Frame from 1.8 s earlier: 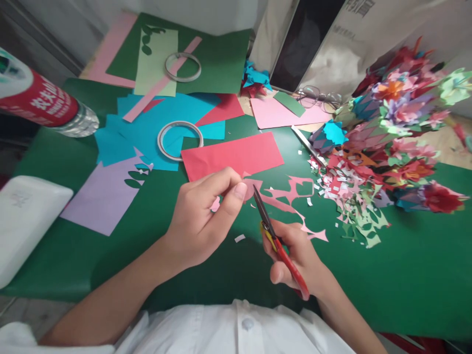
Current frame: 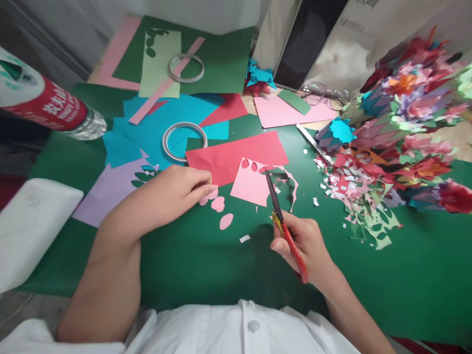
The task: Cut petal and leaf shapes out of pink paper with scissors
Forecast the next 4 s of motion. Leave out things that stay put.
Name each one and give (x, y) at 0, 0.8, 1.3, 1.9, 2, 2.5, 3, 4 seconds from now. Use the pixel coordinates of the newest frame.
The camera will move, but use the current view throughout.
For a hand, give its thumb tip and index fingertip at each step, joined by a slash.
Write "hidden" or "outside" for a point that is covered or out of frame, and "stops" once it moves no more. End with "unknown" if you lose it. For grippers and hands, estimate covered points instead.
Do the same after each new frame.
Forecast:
red and yellow scissors: (280, 218) (293, 208) (312, 199) (296, 196) (296, 196) (349, 199) (384, 202) (352, 206)
pink paper sheet with cut-out holes: (254, 184) (257, 184) (266, 194) (267, 204) (267, 204) (286, 193) (286, 198) (286, 198)
left hand: (217, 187)/(200, 202) (247, 194)/(253, 182) (255, 211)/(265, 193) (258, 219)/(268, 203) (257, 219)/(267, 204) (257, 199)/(258, 175) (255, 198)/(275, 199) (267, 201)/(263, 194)
right hand: (269, 243)/(286, 245) (272, 220)/(287, 229) (284, 207)/(295, 212) (289, 207)/(291, 202) (289, 207)/(293, 205) (303, 198)/(324, 209) (313, 199)/(339, 211) (291, 213)/(312, 224)

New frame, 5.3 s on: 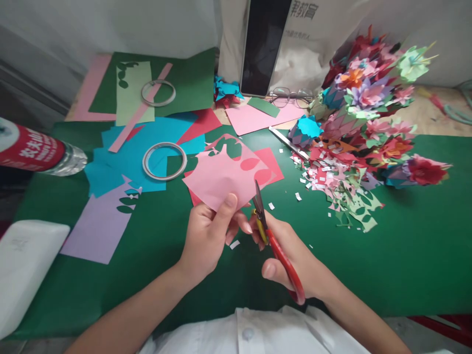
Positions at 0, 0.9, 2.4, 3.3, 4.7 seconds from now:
pink paper sheet with cut-out holes: (223, 178) (225, 191) (230, 163) (242, 176) (261, 193)
left hand: (242, 190)/(243, 223) (250, 206)/(259, 237) (221, 193)/(221, 203) (226, 199)/(223, 213) (216, 196)/(215, 216)
right hand: (264, 271)/(249, 238) (278, 273)/(254, 246) (266, 273)/(269, 250) (262, 284)/(270, 257) (253, 285)/(276, 254)

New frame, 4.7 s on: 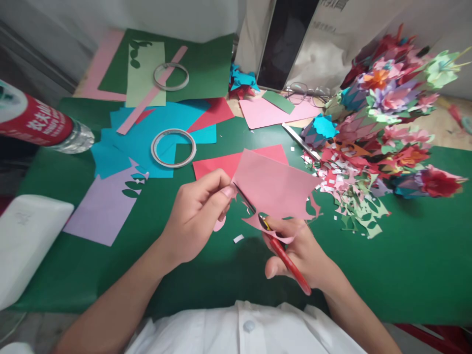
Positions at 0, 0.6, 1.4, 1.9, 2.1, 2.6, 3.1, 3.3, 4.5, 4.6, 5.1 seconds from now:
red and yellow scissors: (270, 233) (268, 230) (300, 204) (352, 191) (351, 188) (345, 186) (338, 193) (322, 198) (331, 209) (341, 212) (355, 222)
pink paper sheet with cut-out holes: (276, 188) (264, 183) (255, 204) (291, 194) (293, 192) (288, 192) (279, 200) (271, 204) (253, 168) (261, 177) (259, 194)
small pink paper petal: hidden (224, 194) (242, 228) (233, 217) (214, 206) (222, 194) (223, 191) (223, 190) (223, 190) (223, 190) hidden
left hand: (229, 187)/(226, 207) (223, 189)/(210, 209) (245, 224)/(253, 237) (236, 212)/(225, 230) (217, 199)/(203, 214) (221, 194)/(214, 203) (240, 186)/(243, 187) (259, 212)/(257, 226) (255, 190)/(258, 204) (264, 201)/(266, 215) (263, 211)/(254, 225)
right hand: (263, 279)/(283, 252) (245, 251)/(285, 247) (261, 228)/(285, 226) (293, 203)/(317, 215) (293, 201)/(318, 210) (291, 202)/(314, 210) (284, 207)/(306, 216) (275, 212)/(296, 223) (285, 217)/(300, 218) (289, 211)/(303, 217) (290, 210)/(310, 222)

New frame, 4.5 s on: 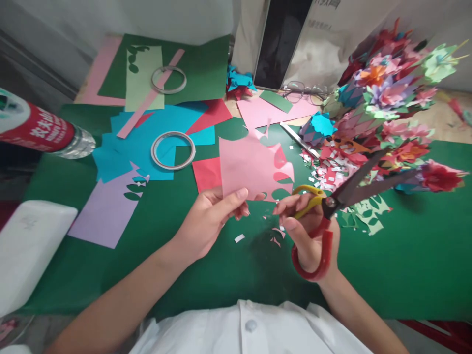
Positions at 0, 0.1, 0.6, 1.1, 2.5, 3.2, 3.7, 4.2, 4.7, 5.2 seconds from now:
red and yellow scissors: (329, 206) (339, 209) (353, 219) (292, 217) (290, 225) (287, 225) (280, 226) (272, 234) (273, 225) (272, 231)
pink paper sheet with cut-out holes: (251, 168) (259, 177) (258, 193) (229, 164) (253, 186) (243, 177) (241, 171) (238, 168) (256, 159) (253, 166)
left hand: (254, 189)/(257, 203) (262, 200)/(265, 214) (263, 210)/(254, 224) (248, 182)/(242, 208) (267, 212)/(252, 229) (240, 196)/(241, 196) (226, 184)/(235, 183) (221, 174)/(215, 182) (230, 179)/(231, 184) (241, 194)/(244, 210)
right hand: (284, 216)/(299, 216) (287, 210)/(302, 216) (289, 208)/(309, 220) (274, 248)/(271, 220) (279, 253)/(274, 234) (276, 257)/(274, 237) (273, 262)/(279, 246) (262, 270)/(278, 252) (273, 258)/(277, 254) (264, 264)/(278, 254)

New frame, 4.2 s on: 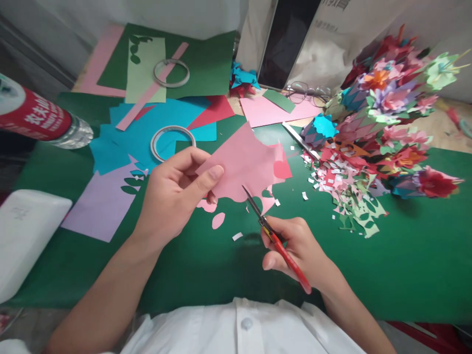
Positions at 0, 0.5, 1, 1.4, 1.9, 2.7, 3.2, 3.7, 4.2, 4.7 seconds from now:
red and yellow scissors: (271, 233) (272, 223) (271, 230) stops
pink paper sheet with cut-out holes: (240, 164) (261, 156) (256, 163) (262, 168) (268, 178) (263, 175) (266, 176) (266, 179) (266, 182) (270, 188)
left hand: (222, 170)/(216, 178) (233, 175)/(233, 181) (242, 191)/(244, 208) (234, 191)/(229, 215) (242, 199)/(241, 224) (240, 198)/(237, 223) (241, 200)/(237, 227) (240, 200)/(234, 226) (238, 193)/(236, 213) (246, 190)/(241, 201)
right hand: (261, 268)/(276, 251) (272, 256)/(275, 253) (263, 262)/(276, 253) (259, 265)/(276, 252) (273, 275)/(263, 250) (269, 277)/(274, 251) (267, 271)/(275, 253) (265, 272)/(277, 251) (263, 270)/(279, 250) (260, 266)/(276, 249)

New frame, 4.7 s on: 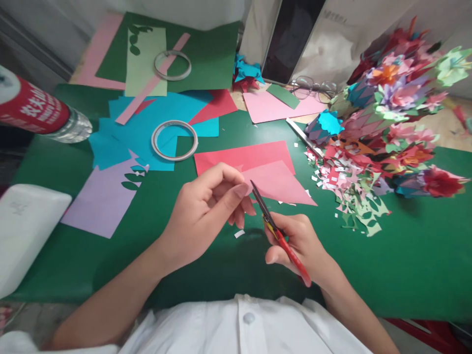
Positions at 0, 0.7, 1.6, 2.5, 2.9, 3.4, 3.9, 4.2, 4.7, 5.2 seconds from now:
red and yellow scissors: (274, 229) (272, 231) (274, 231) (275, 227) (279, 212) (290, 189) (286, 188) (286, 187) (286, 187) (294, 189)
pink paper sheet with cut-out holes: (274, 185) (282, 185) (286, 193) (276, 193) (260, 203) stops
small pink paper petal: hidden hidden hidden (250, 197) (236, 179) (218, 182) (217, 180) (217, 180) (217, 180) hidden
left hand: (251, 187)/(245, 198) (260, 199)/(256, 217) (262, 202)/(255, 222) (251, 195)/(246, 213) (238, 180)/(234, 192) (219, 182)/(210, 192) (208, 177)/(208, 179) (205, 196)/(211, 197) (205, 201)/(210, 208) (219, 184)/(222, 188)
right hand: (265, 264)/(279, 247) (285, 283)/(269, 247) (279, 275)/(270, 246) (266, 261)/(281, 245) (256, 222)/(279, 231) (270, 201)/(297, 208) (272, 204)/(287, 202) (271, 205)/(282, 197) (272, 206)/(284, 201) (276, 206)/(287, 204)

